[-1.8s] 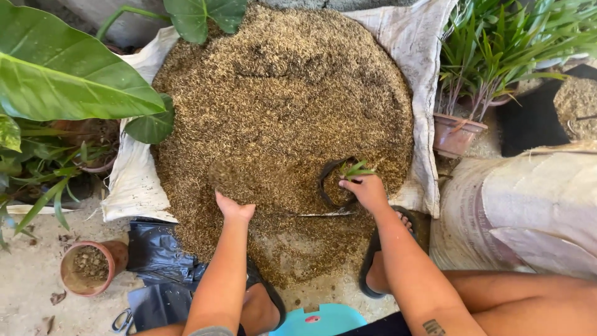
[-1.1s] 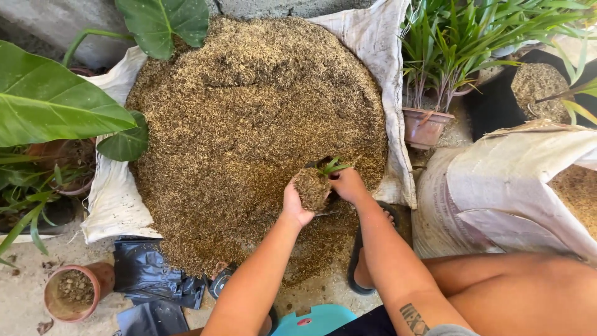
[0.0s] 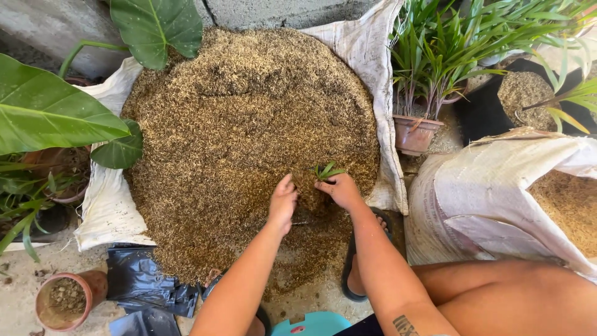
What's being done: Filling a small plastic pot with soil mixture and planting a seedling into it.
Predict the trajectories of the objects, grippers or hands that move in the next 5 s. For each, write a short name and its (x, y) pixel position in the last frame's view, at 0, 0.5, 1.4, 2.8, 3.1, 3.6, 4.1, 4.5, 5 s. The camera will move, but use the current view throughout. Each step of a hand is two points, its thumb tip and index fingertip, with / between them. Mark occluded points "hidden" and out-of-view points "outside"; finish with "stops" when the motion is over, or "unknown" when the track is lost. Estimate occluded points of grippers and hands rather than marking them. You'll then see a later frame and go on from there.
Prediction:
small green seedling: (326, 174) (325, 173) (330, 174) (317, 179) (317, 186) stops
left hand: (295, 194)/(289, 175) (295, 189)/(294, 177) (300, 174)/(296, 175) (313, 199)/(306, 197) (312, 215)/(301, 199) (309, 214)/(309, 213) (311, 197)/(312, 192) (310, 197)/(314, 180) (310, 197)/(312, 179)
right hand: (313, 180)/(317, 186) (315, 186)/(319, 184) (311, 184)/(318, 184) (320, 187)/(324, 181) (334, 201)/(332, 188) (329, 197)/(330, 192) (324, 196)/(322, 188) (309, 204)/(316, 174) (306, 207)/(315, 175)

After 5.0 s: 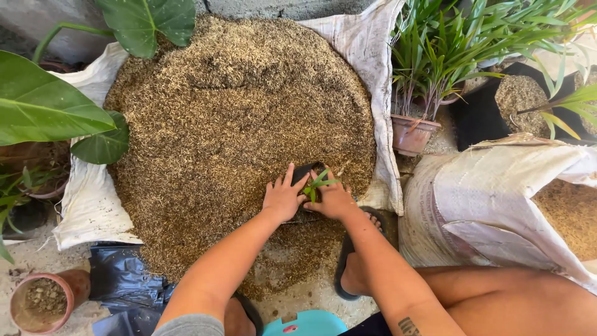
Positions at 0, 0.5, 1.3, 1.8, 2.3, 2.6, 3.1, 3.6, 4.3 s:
left hand: (304, 194)/(306, 176) (289, 189)/(291, 189) (302, 191)/(303, 188) (287, 191)/(284, 189) (256, 180)/(258, 173) (243, 189)/(233, 178) (252, 196)/(249, 196) (265, 180)/(266, 189) (298, 180)/(294, 168)
right hand: (300, 205)/(310, 172) (330, 185)/(334, 192) (311, 190)/(325, 169) (333, 180)/(335, 184) (343, 181)/(338, 189) (286, 210)/(282, 208) (256, 174)/(265, 189) (289, 190)/(285, 203) (350, 171)/(341, 178)

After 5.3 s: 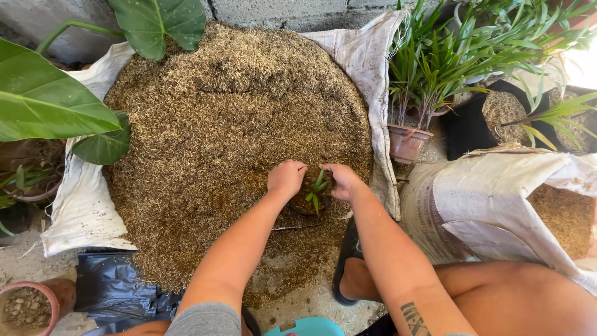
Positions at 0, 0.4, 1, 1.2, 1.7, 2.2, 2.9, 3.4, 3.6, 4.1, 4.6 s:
small green seedling: (316, 190) (316, 190) (316, 190) (316, 190) (316, 190) (316, 190) (316, 190) (316, 190) (316, 190) (317, 191) (329, 184)
left hand: (306, 169)/(308, 174) (299, 178)/(299, 175) (296, 187)/(296, 185) (306, 182)/(303, 179) (308, 195)/(309, 191) (314, 202)/(308, 180) (305, 201)/(308, 185) (308, 201)/(314, 189) (304, 201)/(307, 182) (294, 198)/(283, 198) (292, 195)/(283, 210)
right hand: (321, 164)/(316, 169) (332, 173)/(328, 176) (328, 192)/(325, 196) (330, 194)/(324, 194) (329, 197)/(336, 192) (327, 200)/(336, 184) (308, 205)/(310, 181) (310, 207)/(317, 178) (306, 209)/(312, 192) (325, 195)/(334, 202) (339, 190)/(334, 192)

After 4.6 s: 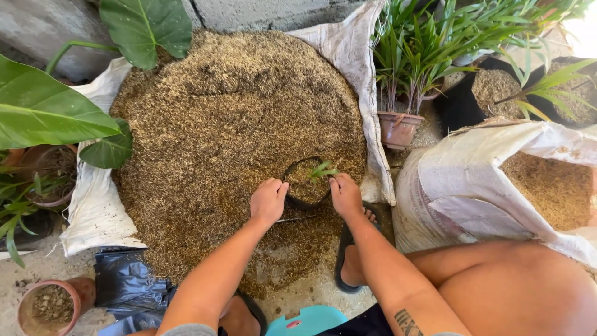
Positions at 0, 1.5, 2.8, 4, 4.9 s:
small green seedling: (321, 172) (319, 174) (315, 185) stops
left hand: (287, 185)/(279, 200) (298, 184)/(283, 191) (300, 193)/(301, 182) (299, 190)/(298, 182) (300, 189)/(300, 188)
right hand: (332, 178)/(330, 181) (331, 181)/(335, 186) (318, 188)/(324, 179) (305, 196)/(316, 170) (305, 190)/(310, 175)

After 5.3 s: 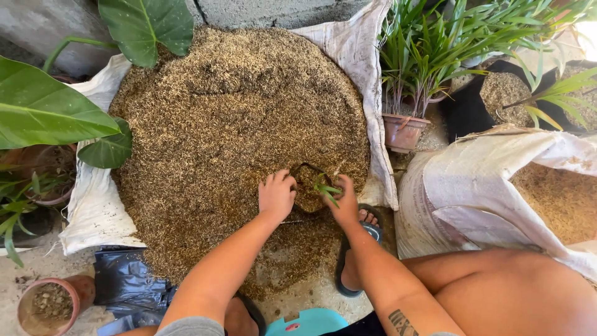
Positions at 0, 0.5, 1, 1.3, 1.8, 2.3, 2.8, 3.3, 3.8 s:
small green seedling: (325, 189) (315, 188) (327, 194) (327, 193) (314, 187) (314, 187) (314, 187) (319, 190) (314, 179)
left hand: (294, 192)/(294, 188) (283, 186)/(279, 185) (317, 200)/(317, 182) (312, 192)/(309, 180) (310, 187)/(305, 186) (311, 191)/(306, 183) (304, 191)/(304, 176) (295, 190)/(287, 199) (272, 174)/(278, 160)
right hand: (325, 194)/(339, 175) (331, 182)/(328, 177) (330, 197)/(335, 190) (328, 195)/(332, 193) (317, 189)/(330, 187) (323, 183)/(330, 178) (308, 195)/(313, 178) (331, 182)/(332, 194) (331, 166)/(331, 178)

